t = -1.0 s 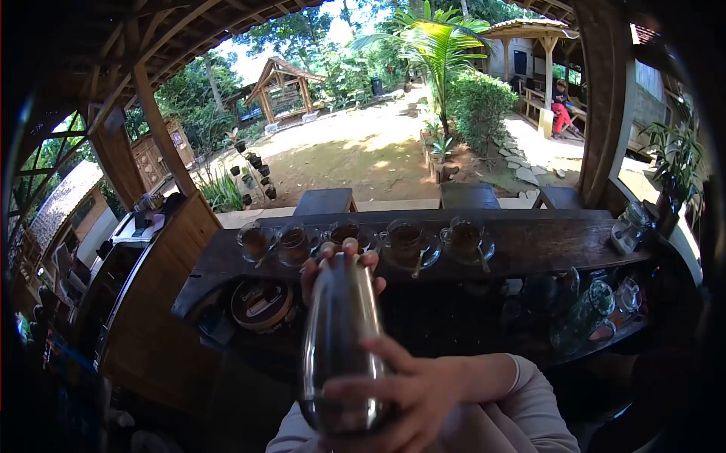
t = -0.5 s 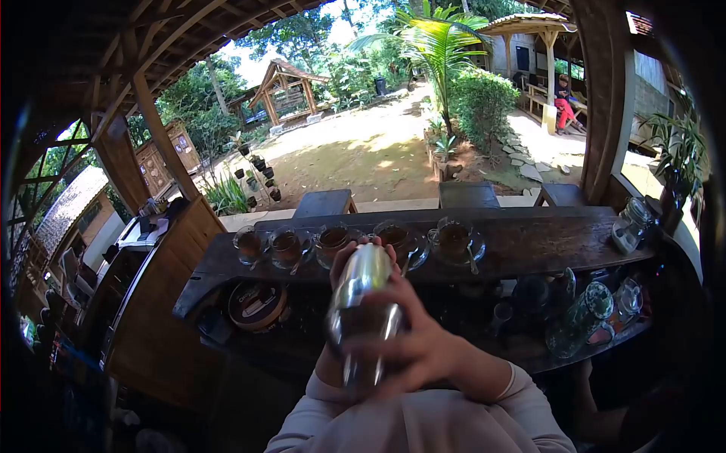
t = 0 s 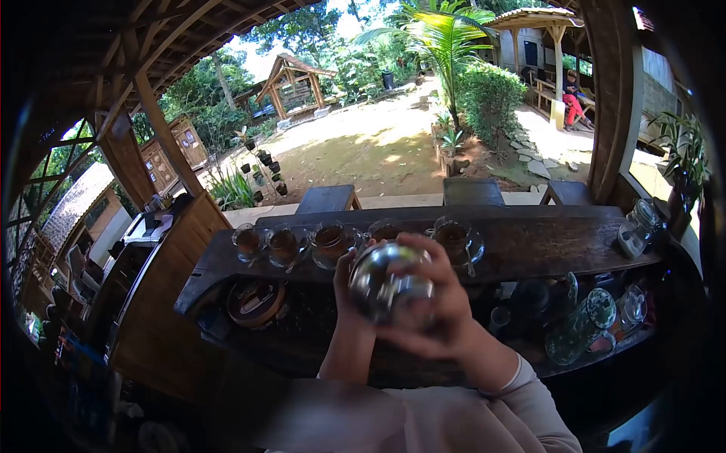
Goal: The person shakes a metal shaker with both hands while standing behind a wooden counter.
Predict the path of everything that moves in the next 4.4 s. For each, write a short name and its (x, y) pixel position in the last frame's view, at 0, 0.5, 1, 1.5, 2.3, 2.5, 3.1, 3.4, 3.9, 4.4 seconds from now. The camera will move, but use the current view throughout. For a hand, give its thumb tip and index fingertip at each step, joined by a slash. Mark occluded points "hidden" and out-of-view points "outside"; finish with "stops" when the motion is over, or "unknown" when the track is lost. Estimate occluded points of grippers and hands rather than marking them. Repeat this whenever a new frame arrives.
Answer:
stainless steel cocktail shaker: (389, 285) (338, 363) (336, 316) (351, 303) (367, 318) (384, 368) (406, 354) (351, 292) (320, 334) (296, 351)
left hand: (344, 254)/(364, 247) (319, 264)/(330, 256) (321, 258)/(337, 249) (332, 270)/(345, 262) (344, 281)/(357, 272) (332, 302)/(353, 289) (360, 298)/(377, 288) (330, 286)/(345, 272) (320, 270)/(333, 263) (287, 265)/(298, 261)
right hand: (387, 345)/(399, 318) (367, 434)/(347, 450) (350, 384)/(332, 382) (353, 353)/(346, 341) (376, 375)/(362, 371) (423, 430)/(415, 436) (431, 411)/(426, 423) (353, 346)/(347, 310) (318, 387)/(293, 391) (309, 397)/(285, 392)

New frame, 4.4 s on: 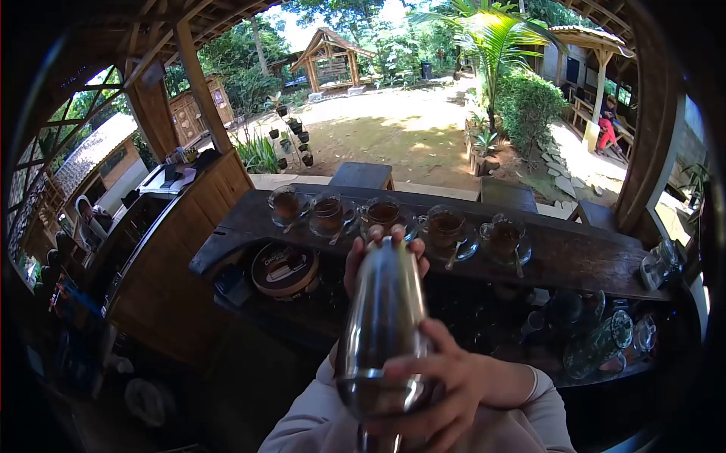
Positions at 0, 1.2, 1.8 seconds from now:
stainless steel cocktail shaker: (386, 337) (410, 336) (430, 280)
left hand: (370, 236)/(387, 233) (399, 238)/(414, 238) (407, 244)/(422, 240)
right hand: (400, 392)/(387, 388) (419, 419)/(407, 424) (437, 340)/(436, 329)

